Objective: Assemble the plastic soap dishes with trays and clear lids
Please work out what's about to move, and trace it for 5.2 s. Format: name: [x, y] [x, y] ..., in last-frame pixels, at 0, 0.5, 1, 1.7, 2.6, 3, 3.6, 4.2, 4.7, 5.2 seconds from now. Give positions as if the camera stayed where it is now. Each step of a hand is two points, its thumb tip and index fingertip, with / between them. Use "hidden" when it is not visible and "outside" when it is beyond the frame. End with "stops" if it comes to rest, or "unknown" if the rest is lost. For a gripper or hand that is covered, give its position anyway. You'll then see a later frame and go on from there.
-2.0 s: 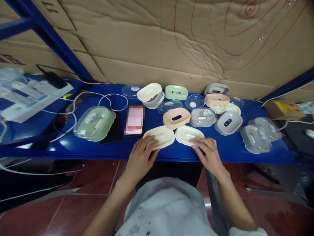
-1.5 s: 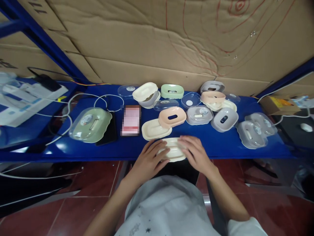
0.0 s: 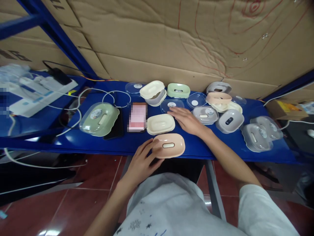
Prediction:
peach slotted soap dish: [169, 146] [167, 142] [168, 142] [172, 135] [173, 136] [173, 137] [139, 101] [120, 91] [123, 81] hidden
cream oval tray: [169, 146] [167, 143] [168, 142] [172, 138] hidden hidden hidden hidden hidden hidden
clear lid with sticker: [172, 105] [174, 107] [174, 108] [175, 121] [173, 134] [173, 136] [136, 98] [118, 89] [122, 80] hidden
left hand: [160, 156]/[163, 149] [161, 154]/[162, 147] [162, 153]/[163, 140] [168, 150]/[163, 128] [169, 148]/[168, 128] [171, 150]/[169, 128] [139, 116]/[125, 95] [110, 87]/[110, 82] [140, 99]/[139, 87] unknown
right hand: [176, 118]/[166, 111] [176, 117]/[175, 103] [177, 118]/[176, 105] [184, 140]/[184, 126] [177, 154]/[172, 139] [177, 153]/[170, 141] [190, 138]/[192, 121] [180, 140]/[178, 127] [176, 139]/[173, 128] [179, 139]/[175, 131]

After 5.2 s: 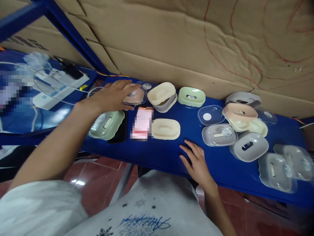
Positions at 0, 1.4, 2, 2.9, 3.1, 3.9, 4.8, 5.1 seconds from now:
peach slotted soap dish: hidden [130, 94] [132, 96] [133, 94] [133, 94] [135, 95] [139, 94] [139, 93]
clear lid with sticker: hidden [127, 94] [130, 95] [131, 93] [131, 93] [133, 94] [134, 91] [134, 91]

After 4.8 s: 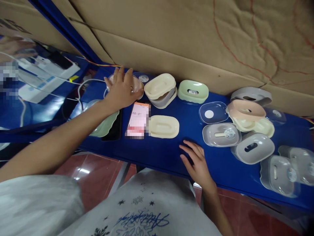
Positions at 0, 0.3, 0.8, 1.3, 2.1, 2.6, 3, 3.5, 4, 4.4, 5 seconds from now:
peach slotted soap dish: [133, 87] [134, 87] [134, 89] [164, 120] [205, 134] [203, 130] [215, 135] [213, 134] [187, 153] [177, 159] [175, 152]
cream oval tray: [163, 127] [163, 127] [163, 127] [163, 127] [163, 127] [163, 127] [163, 127] [163, 127] [163, 127] [163, 127] [160, 146]
clear lid with sticker: [129, 84] [128, 84] [134, 87] [152, 115] [190, 116] [185, 114] [190, 129] [179, 118] [174, 114] stops
left hand: [144, 89]/[132, 69] [147, 88]/[131, 67] [144, 102]/[140, 75] [166, 132]/[168, 95] [210, 133]/[201, 109] [200, 132]/[201, 105] [207, 149]/[214, 116] [201, 133]/[190, 102] [180, 143]/[183, 130] [173, 152]/[176, 140] [165, 160]/[172, 152]
right hand: [182, 156]/[179, 147] [182, 156]/[178, 146] [182, 156]/[179, 147] [179, 161]/[196, 143] [197, 140]/[208, 126] [210, 128]/[206, 119] [201, 128]/[219, 119] [210, 135]/[223, 123] [205, 171]/[225, 160] [185, 172]/[181, 162] [179, 164]/[174, 158]

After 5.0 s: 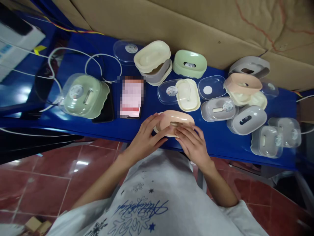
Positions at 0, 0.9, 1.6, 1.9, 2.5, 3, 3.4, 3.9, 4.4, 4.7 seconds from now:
peach slotted soap dish: [175, 123] [169, 127] [164, 127] [164, 128] [169, 129] [299, 97] [286, 98] stops
cream oval tray: [188, 95] [188, 95] [188, 95] [188, 95] [188, 95] [188, 95] [188, 95] [177, 117] [179, 118] [177, 121]
clear lid with sticker: [171, 92] [169, 91] [166, 128] [165, 129] [170, 130] [302, 96] [289, 96] stops
gray soap dish with clear lid: [218, 109] [218, 109] [218, 109] [218, 109] [218, 109] [218, 109] [218, 109] [214, 112] [215, 113] [212, 114]
left hand: [164, 137]/[171, 126] [160, 140]/[166, 133] [163, 141]/[153, 115] [162, 140]/[156, 115] [164, 144]/[158, 117] [169, 137]/[177, 128] [178, 132]/[186, 120] [179, 136]/[189, 135] [163, 124]/[168, 120] [167, 130]/[174, 126]
right hand: [178, 138]/[173, 133] [176, 109]/[168, 90] [169, 142]/[163, 124] [168, 142]/[162, 126] [174, 142]/[165, 128] [294, 100]/outside [273, 97]/[312, 89] [211, 125]/[213, 108] [204, 120]/[206, 100] [191, 82]/[193, 64]

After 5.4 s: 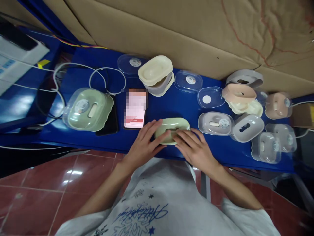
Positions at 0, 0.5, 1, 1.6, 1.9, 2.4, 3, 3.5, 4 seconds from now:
green slotted soap dish: [172, 130] [171, 133] [171, 131] [169, 129] [170, 129] [168, 129] [169, 125] [208, 99] [207, 100]
clear lid with sticker: [211, 97] [211, 97] [210, 98] [185, 126] [175, 126] [170, 128] [170, 124] [210, 97] [209, 98]
gray slotted soap dish: [160, 86] [160, 86] [160, 86] [160, 86] [160, 86] [160, 86] [160, 86] [165, 85] [173, 113]
cream oval tray: [156, 70] [156, 70] [156, 70] [156, 70] [156, 70] [156, 70] [156, 70] [157, 68] [168, 100]
cream oval tray: [169, 84] [169, 84] [169, 84] [169, 84] [169, 84] [169, 84] [169, 84] [169, 85] [172, 127]
left hand: [163, 143]/[169, 132] [164, 146]/[170, 137] [164, 143]/[168, 136] [172, 149]/[159, 123] [166, 142]/[165, 126] [164, 144]/[163, 131] [165, 140]/[161, 128] [162, 98]/[161, 85] [163, 126]/[169, 123]
right hand: [179, 146]/[169, 136] [180, 147]/[168, 142] [204, 107]/[202, 98] [208, 134]/[203, 131] [193, 135]/[195, 124] [176, 143]/[172, 128] [177, 138]/[168, 127] [191, 113]/[189, 98] [179, 123]/[175, 109]

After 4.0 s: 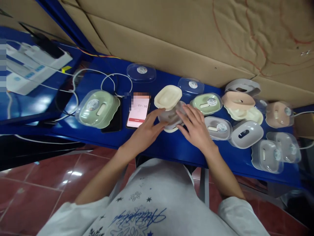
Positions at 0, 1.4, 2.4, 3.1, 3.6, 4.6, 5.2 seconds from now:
clear lid with sticker: [191, 86] [191, 86] [187, 86] [185, 132] [183, 131] stops
gray slotted soap dish: [173, 116] [180, 141] [183, 135] [184, 134] [182, 133] stops
cream oval tray: [171, 128] [173, 152] [183, 135] hidden hidden hidden hidden
left hand: [162, 127]/[169, 124] [170, 151]/[173, 145] [184, 89]/[184, 80] [174, 143]/[183, 129] [173, 142]/[181, 130] [174, 143]/[181, 130] [174, 140]/[182, 124]
right hand: [178, 125]/[174, 112] [181, 157]/[169, 149] [183, 147]/[184, 135] [188, 147]/[211, 137] [186, 146]/[191, 134] [185, 147]/[192, 134] [187, 147]/[200, 132]

